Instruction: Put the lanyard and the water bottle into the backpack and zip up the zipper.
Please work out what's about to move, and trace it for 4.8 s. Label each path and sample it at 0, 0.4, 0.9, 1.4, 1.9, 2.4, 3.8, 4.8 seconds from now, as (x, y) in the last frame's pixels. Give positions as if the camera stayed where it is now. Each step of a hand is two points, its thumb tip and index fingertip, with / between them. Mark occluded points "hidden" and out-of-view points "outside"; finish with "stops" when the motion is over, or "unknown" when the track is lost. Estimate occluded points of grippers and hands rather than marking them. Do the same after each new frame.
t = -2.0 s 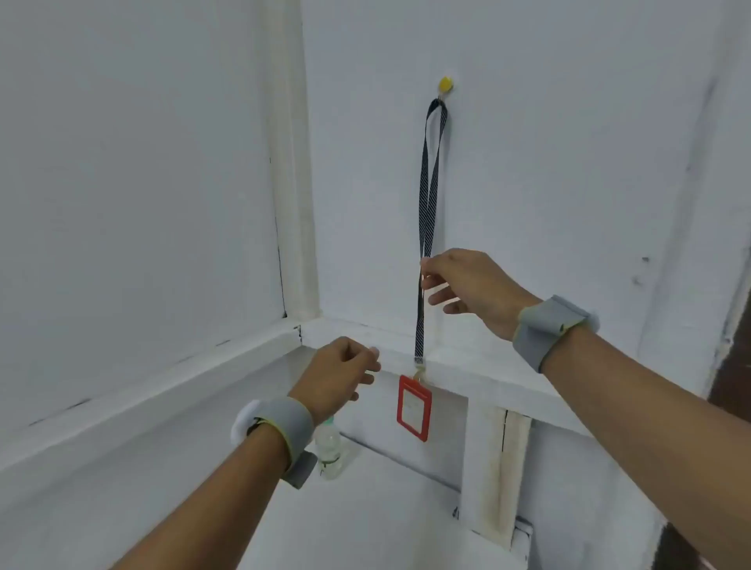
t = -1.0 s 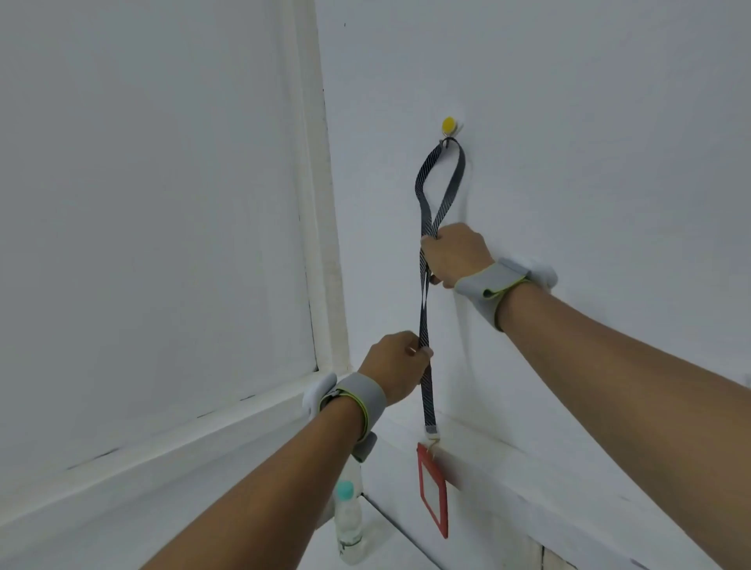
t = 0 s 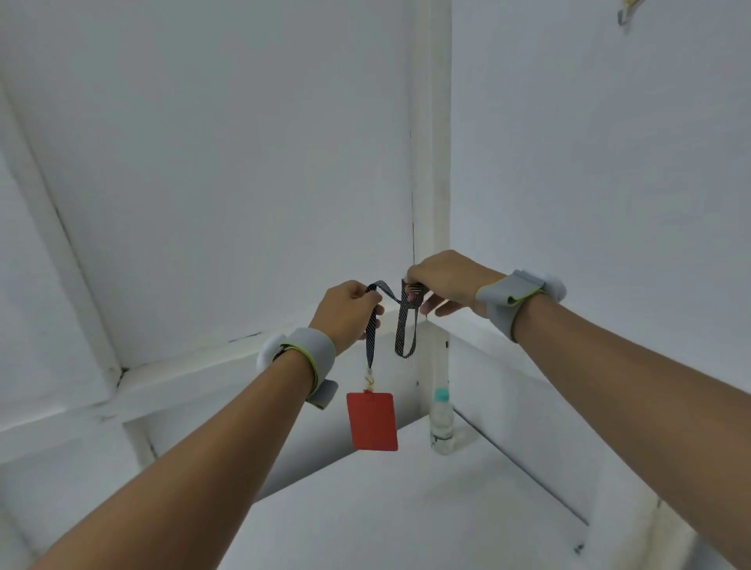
striped lanyard with red badge holder: (372, 420) (358, 481) (312, 517) (268, 523) outside outside outside outside
clear water bottle with teal cap: (441, 423) (441, 423) (441, 423) (360, 449) outside outside hidden hidden
left hand: (376, 295)/(377, 302) (336, 383)/(343, 387) (299, 411)/(305, 415) (224, 429)/(232, 432) outside outside unknown
right hand: (412, 283)/(409, 295) (373, 386)/(385, 412) (422, 410)/(429, 398) (358, 423)/(355, 409) outside/(86, 559) outside unknown

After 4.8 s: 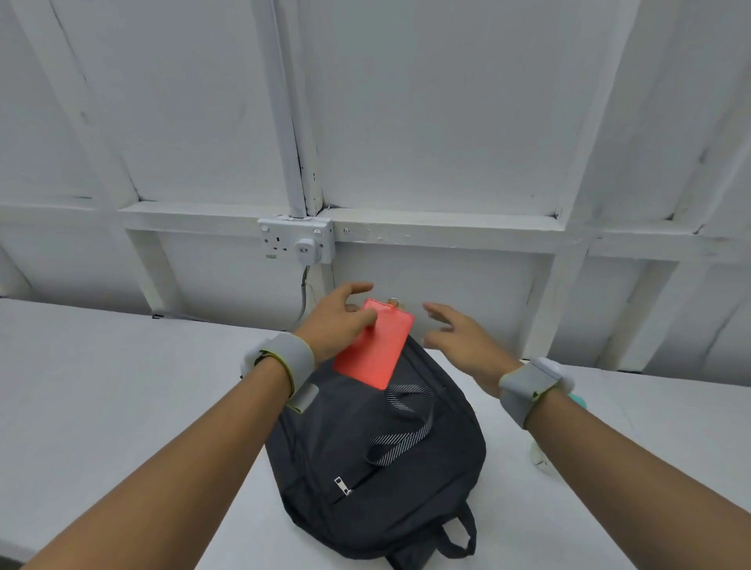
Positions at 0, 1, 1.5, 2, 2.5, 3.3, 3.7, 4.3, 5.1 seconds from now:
striped lanyard with red badge holder: (375, 344) (437, 299) (386, 303) (420, 288) (380, 350) (409, 326) (429, 370) (436, 424) (405, 407)
left hand: (374, 312)/(378, 285) (413, 299)/(402, 314) (374, 296)/(361, 301) (382, 286)/(387, 285) (360, 327)/(362, 315) (384, 325)/(387, 320) (409, 403)/(406, 378) (387, 425)/(381, 426) (395, 392)/(395, 422)
right hand: (424, 337)/(423, 305) (437, 299)/(403, 303) (411, 335)/(399, 337) (423, 308)/(421, 309) (409, 317)/(410, 331) (416, 334)/(404, 335) (434, 369)/(428, 370) (449, 416)/(444, 418) (404, 381)/(410, 390)

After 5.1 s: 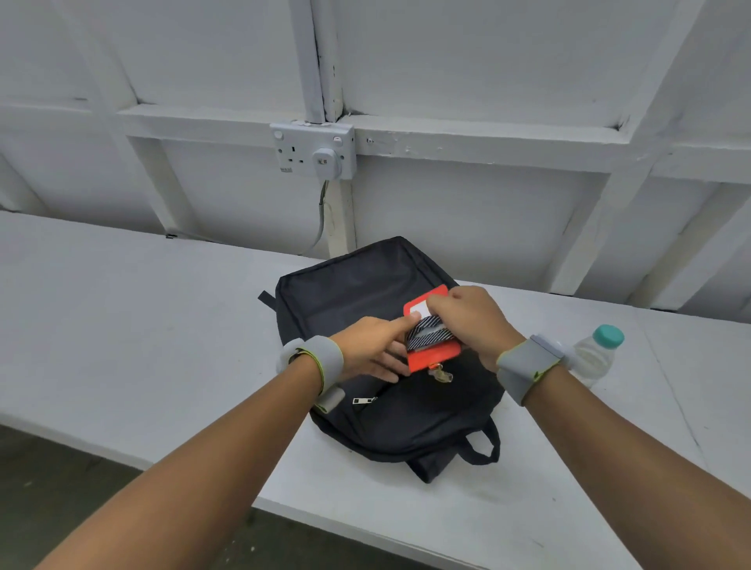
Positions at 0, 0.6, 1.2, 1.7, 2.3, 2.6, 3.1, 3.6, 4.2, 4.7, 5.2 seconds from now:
striped lanyard with red badge holder: (429, 330) (348, 349) (359, 371) (381, 384) (473, 324) (487, 331) (435, 354) hidden hidden hidden hidden
clear water bottle with teal cap: (589, 360) (589, 360) (589, 360) (589, 360) (589, 360) (589, 360) (589, 360) (589, 360) (589, 360) (567, 307) (542, 277)
black backpack: (385, 350) (384, 346) (387, 350) (392, 351) (387, 340) (387, 345) (396, 345) (400, 351) (403, 345) (403, 345) (407, 350)
left hand: (419, 315)/(416, 345) (347, 345)/(336, 342) (357, 366)/(342, 361) (384, 377)/(374, 377) (453, 306)/(465, 321) (439, 365)/(421, 355) (432, 310)/(429, 311) (428, 310)/(426, 313) (479, 355)/(458, 337) (448, 336)/(441, 331) (441, 329)/(438, 330)
right hand: (431, 304)/(435, 314) (349, 421)/(365, 399) (435, 340)/(447, 345) (474, 305)/(478, 305) (479, 315)/(473, 310) (495, 319)/(496, 320) (434, 334)/(430, 333) (424, 338)/(415, 343) (576, 333)/(585, 316) (569, 272)/(573, 274) (551, 248)/(550, 243)

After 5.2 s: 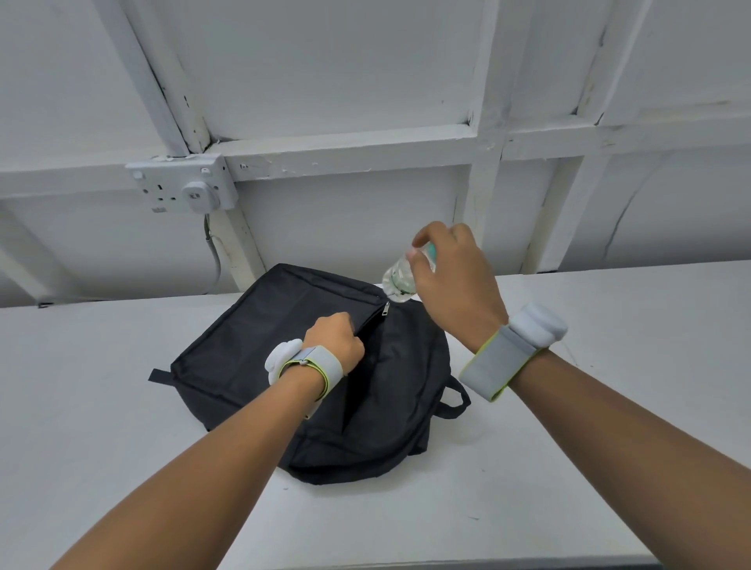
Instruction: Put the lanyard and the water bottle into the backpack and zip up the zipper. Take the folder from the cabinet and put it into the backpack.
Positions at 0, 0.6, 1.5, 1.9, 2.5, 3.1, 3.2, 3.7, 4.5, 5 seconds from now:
black backpack: (317, 370) (305, 373) (303, 370) (306, 364) (311, 362) (300, 362) (297, 366) (290, 369) (436, 345) hidden
left hand: (350, 340)/(349, 341) (347, 329)/(342, 324) (361, 345)/(357, 344) (393, 329)/(382, 312) (374, 326)/(394, 318) (379, 326)/(381, 320) (373, 336)/(372, 326) (363, 344)/(362, 328) outside unknown
right hand: (417, 245)/(417, 240) (358, 328)/(353, 341) (380, 336)/(379, 347) (398, 307)/(389, 309) (391, 322)/(396, 325) (381, 339)/(379, 344) (380, 343)/(381, 347) (335, 426)/(338, 432) outside unknown

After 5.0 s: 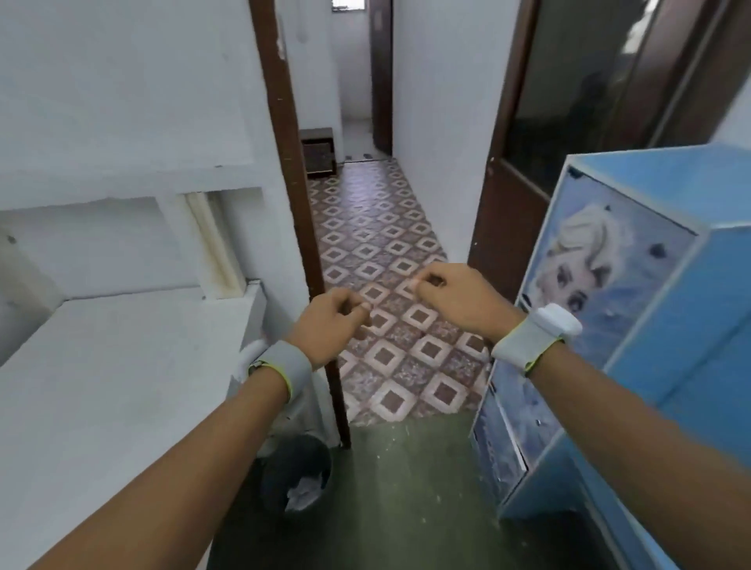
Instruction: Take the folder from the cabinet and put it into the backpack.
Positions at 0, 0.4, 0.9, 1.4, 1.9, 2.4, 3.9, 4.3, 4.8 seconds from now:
cabinet door with cartoon print: (598, 270) (598, 270) (598, 270) (601, 262) (600, 263) (603, 260) (560, 257) (525, 245) (516, 220)
left hand: (367, 303)/(369, 313) (526, 247)/(521, 257) (630, 289)/(616, 297) (634, 319)/(618, 316) (629, 306)/(622, 306) (627, 307)/(619, 309) (565, 308)/(552, 295) (503, 282)/(487, 272) (576, 312)/(551, 321)
right hand: (412, 282)/(413, 295) (592, 209)/(589, 222) (688, 219)/(697, 209) (689, 210)/(701, 207) (711, 218)/(704, 206) (721, 221)/(706, 207) (673, 238)/(713, 211) (667, 244)/(705, 224) (670, 237)/(710, 218)

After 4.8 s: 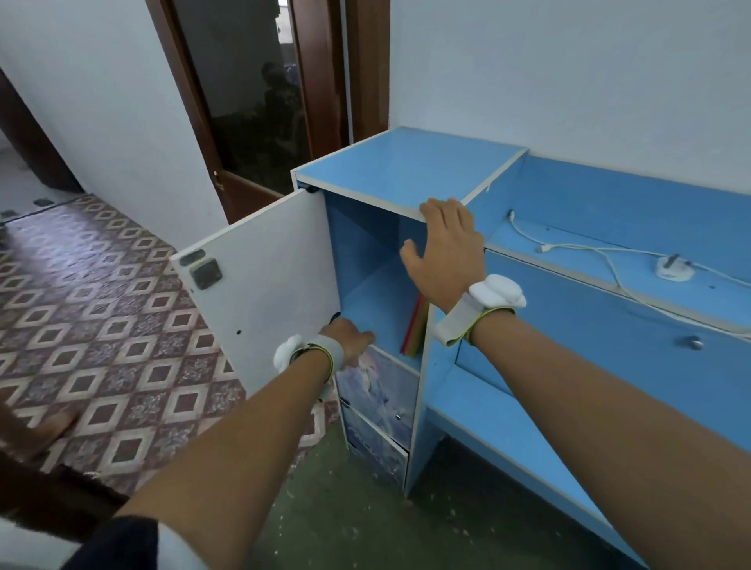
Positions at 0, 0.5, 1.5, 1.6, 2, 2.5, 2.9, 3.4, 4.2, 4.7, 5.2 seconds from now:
cabinet door with cartoon print: (268, 291) (268, 291) (268, 291) (268, 291) (253, 298) (289, 299) (358, 291) (365, 279) hidden hidden hidden
yellow and red folders: (414, 327) (416, 335) (330, 294) (333, 292) (372, 199) (455, 119) (460, 129) (480, 160) outside hidden hidden
left hand: (372, 334)/(357, 351) (420, 312)/(414, 314) (285, 201)/(278, 211) (278, 186)/(273, 191) (246, 182)/(205, 161) (273, 229)/(260, 235) (358, 235)/(355, 240) (403, 263)/(396, 267) outside unknown
right hand: (410, 242)/(425, 212) (406, 225)/(422, 208) (339, 258)/(345, 231) (335, 245)/(340, 239) (405, 137)/(403, 139) (529, 108)/(532, 109) (544, 122)/(543, 127) (572, 150)/(569, 160) outside unknown

